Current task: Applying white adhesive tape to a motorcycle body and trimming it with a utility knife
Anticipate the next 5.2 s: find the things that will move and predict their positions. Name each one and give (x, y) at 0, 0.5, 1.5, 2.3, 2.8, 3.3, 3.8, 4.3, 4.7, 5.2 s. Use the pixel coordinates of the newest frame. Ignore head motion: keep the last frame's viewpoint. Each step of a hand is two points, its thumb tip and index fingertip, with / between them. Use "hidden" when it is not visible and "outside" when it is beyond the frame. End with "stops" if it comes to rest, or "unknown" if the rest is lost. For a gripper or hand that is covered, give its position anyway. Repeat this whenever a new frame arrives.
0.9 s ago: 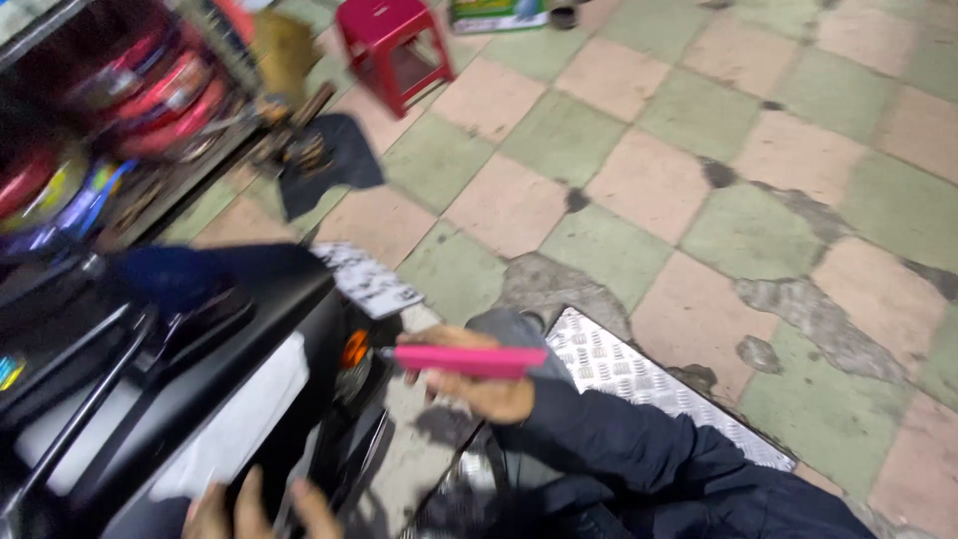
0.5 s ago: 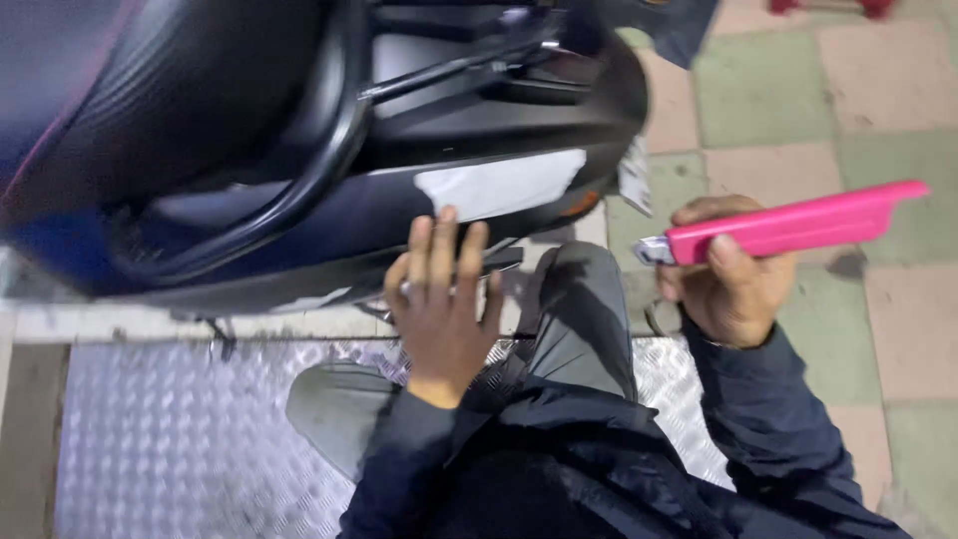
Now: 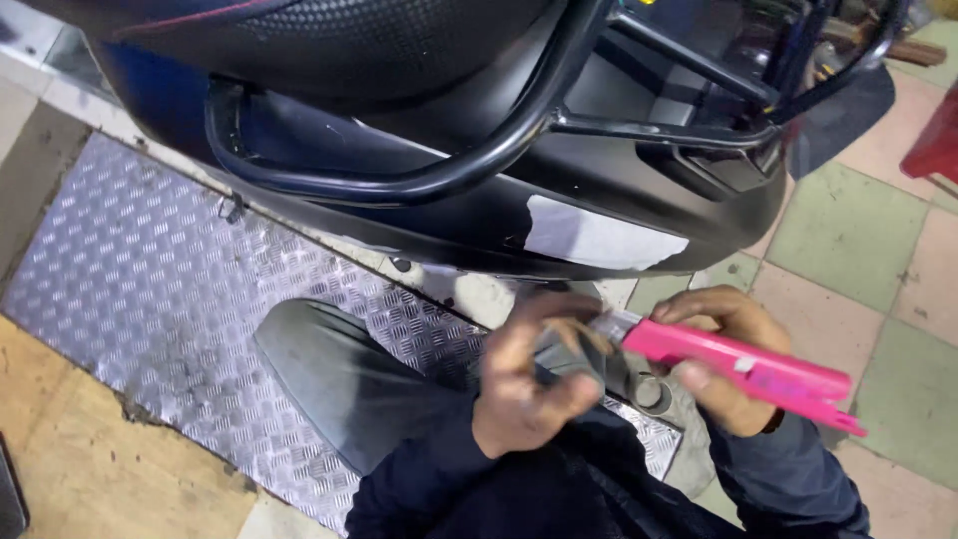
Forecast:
pink utility knife: (728, 365) (693, 342) (707, 233) (787, 230) (733, 242) (675, 248) (651, 233) (640, 230) (636, 225) (659, 232)
left hand: (606, 380)/(575, 342) (635, 362)/(620, 327) (516, 232)/(508, 209) (524, 221)/(467, 221) (526, 223)/(465, 223) (527, 226)/(473, 224) (534, 234)/(470, 229) (538, 234)/(479, 233) stops
right hand: (681, 367)/(678, 313) (738, 353)/(695, 327) (647, 254)/(619, 202) (754, 233)/(738, 225) (734, 278)/(681, 262) (656, 287)/(625, 268) (645, 274)/(601, 269) (638, 272)/(592, 266) (634, 267)/(593, 260) (657, 270)/(619, 267)

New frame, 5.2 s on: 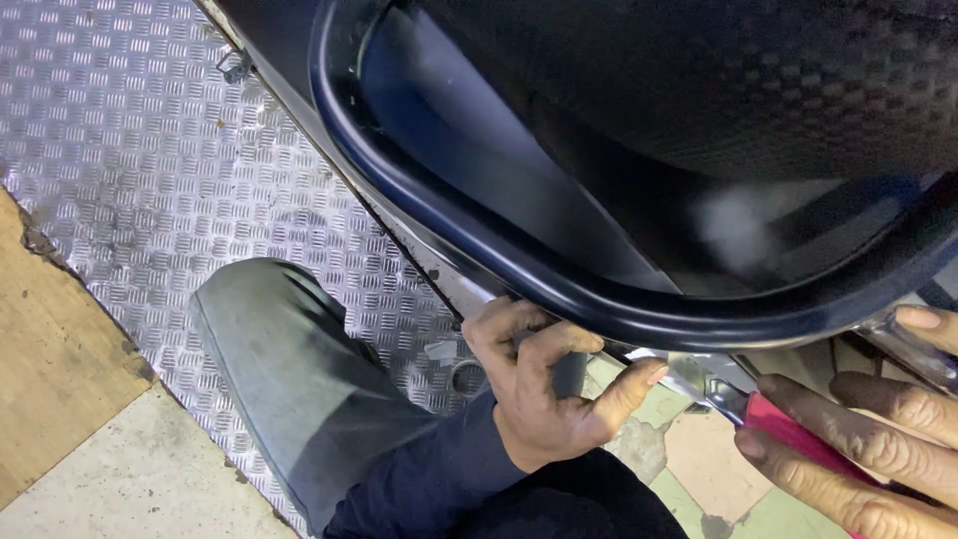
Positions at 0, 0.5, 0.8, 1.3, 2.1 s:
pink utility knife: (816, 449) (819, 466) (823, 472) (859, 489) outside
left hand: (662, 366)/(590, 338) (657, 373)/(580, 345) (656, 375)/(582, 340) (663, 377)/(591, 342) (861, 411)/(915, 387)
right hand: (787, 487)/(742, 458) (794, 497)/(747, 474) (786, 531)/(749, 480) (805, 482)/(797, 477) outside

